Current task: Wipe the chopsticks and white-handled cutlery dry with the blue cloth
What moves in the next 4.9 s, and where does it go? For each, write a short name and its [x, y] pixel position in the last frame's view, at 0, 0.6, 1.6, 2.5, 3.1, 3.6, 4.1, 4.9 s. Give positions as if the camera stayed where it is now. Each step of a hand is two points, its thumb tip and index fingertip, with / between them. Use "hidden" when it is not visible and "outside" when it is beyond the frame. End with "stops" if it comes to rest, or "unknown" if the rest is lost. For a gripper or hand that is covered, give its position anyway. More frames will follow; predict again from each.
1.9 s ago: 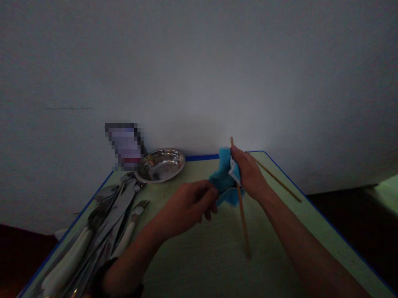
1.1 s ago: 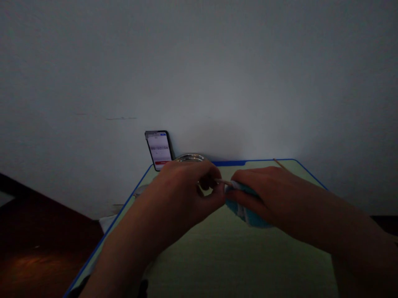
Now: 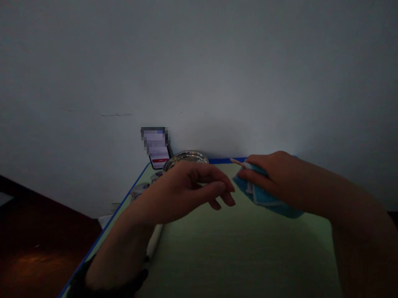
blue cloth: [264, 195] [267, 197] [268, 202] [273, 203] [251, 211] [253, 211] [259, 207] [245, 154]
wooden chopstick: [239, 163] [239, 165] [238, 167] [244, 166] [227, 185] [226, 192] [233, 177] [248, 166]
left hand: [229, 187]/[235, 194] [233, 198]/[231, 198] [232, 207]/[228, 208] [237, 191]/[227, 188] [234, 213]/[229, 208] [238, 219]/[229, 215] [233, 206]/[231, 204] [240, 201]/[236, 211]
right hand: [241, 171]/[248, 179] [241, 173]/[248, 179] [239, 179]/[249, 185] [247, 188]/[250, 187] [227, 213]/[226, 204] [227, 222]/[226, 215] [236, 202]/[238, 201] [279, 124]/[265, 131]

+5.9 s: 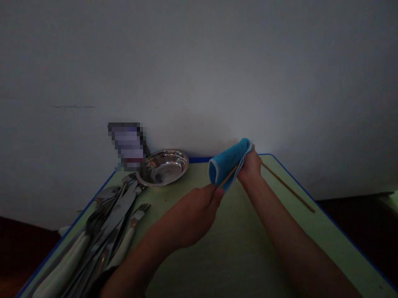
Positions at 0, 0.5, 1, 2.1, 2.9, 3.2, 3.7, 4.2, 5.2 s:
blue cloth: [230, 162] [224, 176] [216, 179] hidden hidden [221, 171] [224, 209] [230, 204] [230, 204]
wooden chopstick: [230, 174] [230, 184] [224, 187] [223, 183] [219, 188] [221, 180] [206, 162] [238, 175] [269, 170]
wooden chopstick: [285, 185] [285, 185] [285, 185] [285, 185] [285, 185] [285, 185] [285, 185] [285, 185] [272, 169]
left hand: [224, 192]/[218, 208] [227, 195]/[225, 210] [223, 193]/[227, 208] [219, 197]/[223, 213] [217, 198]/[222, 212] [209, 198]/[209, 205] [207, 195]/[208, 198] [221, 210]/[219, 208] [225, 209]/[224, 213]
right hand: [249, 141]/[241, 146] [242, 150]/[234, 156] [235, 155]/[227, 160] unknown

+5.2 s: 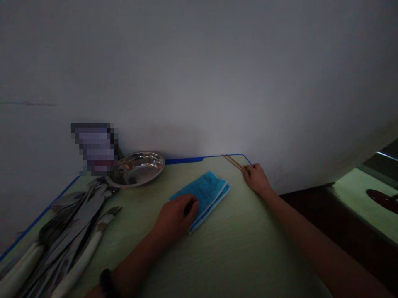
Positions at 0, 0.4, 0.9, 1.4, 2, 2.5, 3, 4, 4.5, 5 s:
blue cloth: [202, 197] [202, 197] [210, 192] [204, 200] [210, 203] stops
wooden chopstick: [239, 168] [250, 168] [234, 169] stops
wooden chopstick: [242, 167] [252, 167] [235, 168] stops
white-handled fork: [92, 244] [92, 244] [92, 244] [92, 244] [92, 244] [92, 244] [92, 244] [92, 244] [92, 244] [115, 227]
pair of white-handled utensils: [28, 261] [28, 261] [28, 261] [28, 261] hidden hidden [51, 264] [97, 237] [75, 245] [77, 238]
left hand: [198, 204]/[197, 208] [198, 203]/[197, 207] [183, 216]/[181, 219] [190, 220]/[189, 222] [126, 201]/[134, 198] [117, 199]/[108, 212] [98, 224]/[88, 224] [107, 206]/[94, 206] [99, 209]/[88, 213] [134, 226]/[122, 218]
right hand: [244, 170]/[245, 166] [253, 172]/[253, 172] [196, 199]/[193, 189] [209, 190]/[210, 179] [217, 186]/[222, 176] stops

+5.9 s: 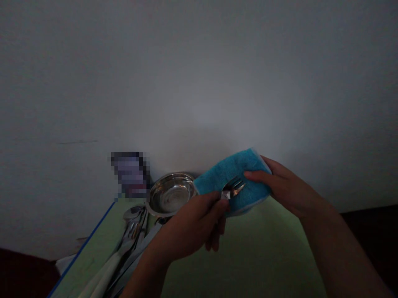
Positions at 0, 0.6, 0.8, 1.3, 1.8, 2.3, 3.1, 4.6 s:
blue cloth: [235, 180] [230, 177] [224, 177] [225, 167] [223, 167] [235, 159] [225, 167] [212, 178]
white-handled fork: [224, 197] [212, 181] [213, 180] [217, 184] [214, 178] [229, 181] [224, 201] [219, 199]
left hand: [230, 203]/[228, 225] [218, 187]/[219, 205] [219, 193]/[220, 206] [225, 193]/[225, 208] [217, 187]/[222, 202] [213, 187]/[217, 194] [219, 198]/[221, 206] [229, 204]/[225, 217]
right hand: [247, 173]/[238, 161] [253, 162]/[237, 173] [234, 176]/[225, 167] [236, 162]/[231, 161] [236, 163]/[228, 161] [246, 156]/[241, 155] [235, 166]/[231, 165] [222, 172]/[219, 174]

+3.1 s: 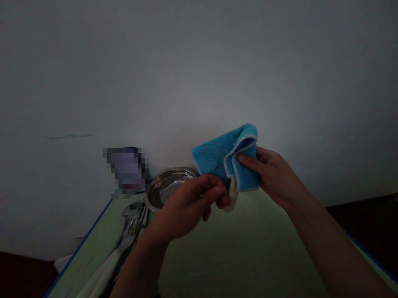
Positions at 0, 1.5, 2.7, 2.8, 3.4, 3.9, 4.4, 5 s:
blue cloth: [229, 157] [215, 171] [235, 157] [235, 157] [235, 157] [226, 178] [230, 182] [240, 219]
white-handled fork: [233, 190] [224, 191] [213, 174] [210, 172] [213, 174] [213, 190] [215, 192] [214, 205]
left hand: [224, 190]/[226, 199] [233, 196]/[230, 210] [221, 184]/[215, 202] [218, 182]/[212, 199] [217, 184]/[210, 202] [222, 193]/[215, 212] [224, 201]/[223, 214] [217, 209]/[213, 225]
right hand: [240, 156]/[235, 155] [225, 165]/[221, 167] [250, 145]/[236, 147] [249, 146]/[236, 145] [249, 153]/[242, 150] [229, 171]/[221, 167] [235, 170]/[225, 170] [238, 207]/[223, 200]

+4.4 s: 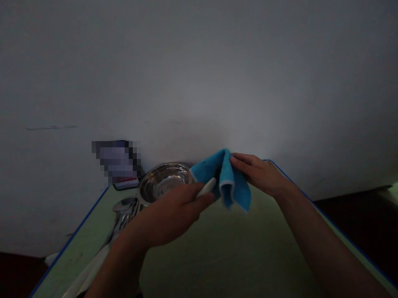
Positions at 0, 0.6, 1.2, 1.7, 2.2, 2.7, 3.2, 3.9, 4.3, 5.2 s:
blue cloth: [224, 176] [233, 213] [231, 204] [239, 228] [236, 211] [234, 227] [237, 217] [239, 221] [232, 190] [230, 206]
white-handled fork: [208, 186] [206, 199] [203, 188] [201, 200] [203, 193] [198, 198] [200, 200] [201, 199] [197, 195] [197, 194]
left hand: [217, 195]/[216, 207] [210, 203]/[205, 219] [205, 185]/[186, 212] [201, 199]/[189, 217] [204, 191]/[187, 213] [194, 182]/[181, 210] [205, 200]/[191, 214] [204, 198]/[198, 211] [196, 196]/[192, 203] [201, 194]/[196, 204]
right hand: [229, 164]/[219, 165] [231, 200]/[216, 194] [214, 178]/[226, 191] [234, 207]/[216, 201] [213, 191]/[219, 194] [233, 214]/[205, 191] [218, 199]/[211, 198] [218, 198]/[210, 199] [228, 180]/[218, 179] [221, 189]/[217, 189]

